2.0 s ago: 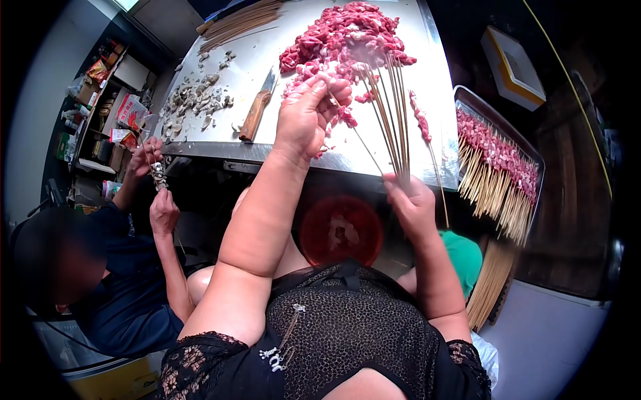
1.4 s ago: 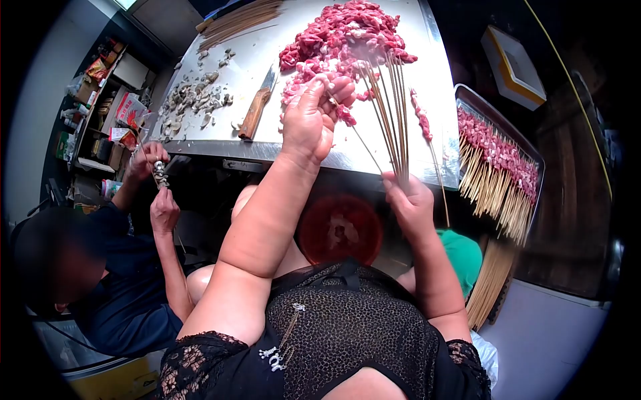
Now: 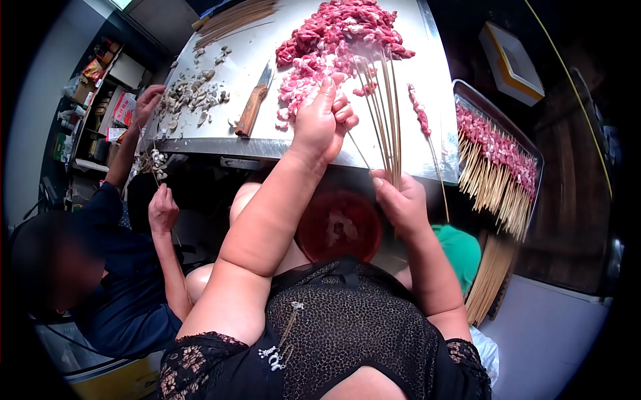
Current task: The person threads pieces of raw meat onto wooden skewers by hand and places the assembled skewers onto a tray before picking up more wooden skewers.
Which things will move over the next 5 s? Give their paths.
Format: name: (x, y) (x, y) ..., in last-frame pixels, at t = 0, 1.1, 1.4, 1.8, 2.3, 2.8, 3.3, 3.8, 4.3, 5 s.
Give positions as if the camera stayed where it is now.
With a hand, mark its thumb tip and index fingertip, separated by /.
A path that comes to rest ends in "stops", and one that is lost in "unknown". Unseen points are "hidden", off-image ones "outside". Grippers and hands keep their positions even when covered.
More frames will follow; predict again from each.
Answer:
bundle of wooden skewers: (388, 132) (417, 139) (399, 144) (403, 147) (403, 143) stops
wooden skewer with meat: (350, 135) (378, 131) (362, 146) (363, 147) (364, 146) (364, 142) stops
piece of raw meat: hidden (367, 110) (349, 127) (351, 131) (352, 130) (353, 126) (354, 124) (350, 125) stops
piece of fatty meat: hidden (339, 80) (337, 105) (335, 117) (335, 117) (340, 111) (339, 110) (338, 110) (344, 113) (340, 118)
piece of raw meat: hidden hidden hidden (310, 81) (310, 82) (316, 87) (316, 90) (324, 88) (338, 102) hidden
left hand: (327, 79)/(345, 79) (333, 81)/(345, 85) (323, 87)/(340, 87) (314, 81)/(323, 77) (314, 81)/(322, 79) (324, 86)/(334, 84) (311, 81)/(337, 89) (314, 87)/(328, 82) (326, 92)/(339, 87) (313, 82)/(325, 78)
right hand: (378, 181)/(373, 175) (399, 181)/(395, 173) (387, 191)/(383, 186) (389, 193)/(387, 188) (393, 193)/(389, 187) (392, 190)/(389, 182) (393, 186)/(389, 180) (390, 188)/(386, 182) stops

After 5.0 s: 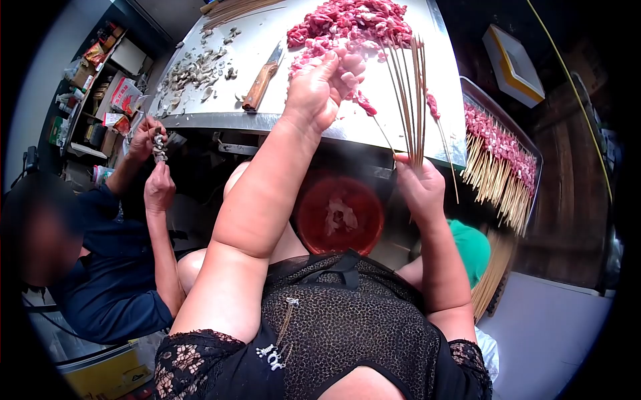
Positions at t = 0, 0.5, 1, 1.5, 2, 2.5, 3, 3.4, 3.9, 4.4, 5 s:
bundle of wooden skewers: (414, 117) (414, 116) (417, 115) (415, 115) (413, 112) (397, 109) (398, 112) (407, 127) (393, 129) (427, 125) (480, 102)
wooden skewer with meat: (374, 116) (376, 114) (377, 114) (376, 116) (375, 112) (361, 110) (371, 109) (381, 122) (369, 117) (402, 120) (450, 94)
piece of raw meat: (339, 55) (355, 70) (347, 63) (340, 60) (351, 74) (346, 74) hidden hidden hidden hidden hidden
left hand: (330, 54)/(342, 53) (352, 63)/(365, 64) (335, 58)/(352, 59) (329, 56)/(345, 55) (340, 63)/(357, 62) (343, 65)/(354, 62) (327, 53)/(366, 58) (350, 70)/(368, 73) (348, 71)/(360, 70) (382, 94)/(402, 102) (365, 80)/(368, 70)
right hand: (401, 166)/(396, 159) (402, 165)/(398, 159) (404, 165)/(400, 158) (402, 164)/(399, 158) (400, 161)/(397, 154) (386, 155)/(382, 149) (378, 154)/(375, 149) (385, 170)/(382, 164) (370, 169)/(366, 162) (399, 161)/(393, 152) (448, 146)/(444, 135)

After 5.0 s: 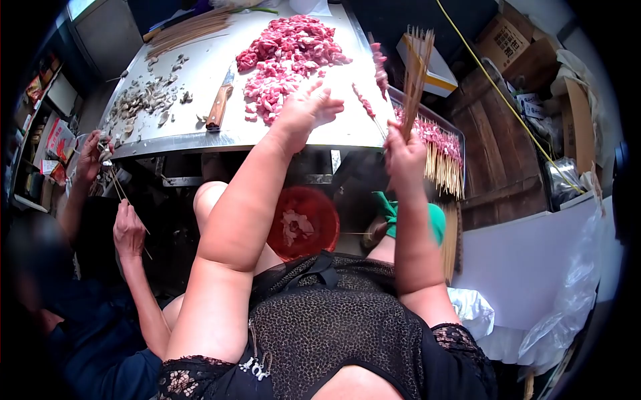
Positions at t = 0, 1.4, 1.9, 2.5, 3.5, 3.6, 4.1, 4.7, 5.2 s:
bundle of wooden skewers: (412, 95) (386, 131) (516, 24) (432, 47) (382, 106) (380, 108) (356, 113) stops
wooden skewer with meat: (385, 95) (381, 123) stops
wooden skewer: hidden hidden outside hidden (360, 96) (356, 94) (328, 111) stops
left hand: (326, 90)/(321, 83) (328, 94)/(334, 96) (330, 101)/(333, 99) (332, 122)/(328, 111) (300, 62)/(292, 58) (305, 52)/(300, 55) (295, 64)/(302, 66) (291, 61)/(300, 62) (298, 64)/(306, 66)
right hand: (393, 131)/(388, 124) (380, 152)/(373, 154) (496, 29)/(492, 20) (419, 84)/(405, 81) (372, 135)/(364, 133) (370, 136)/(362, 135) (355, 150)/(348, 144) (357, 148)/(351, 143) (361, 148)/(355, 141)

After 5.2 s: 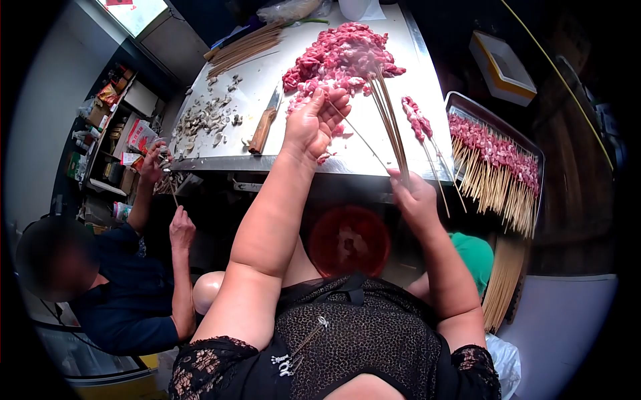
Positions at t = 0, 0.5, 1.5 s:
piece of raw meat: (325, 96) (335, 103) (337, 104)

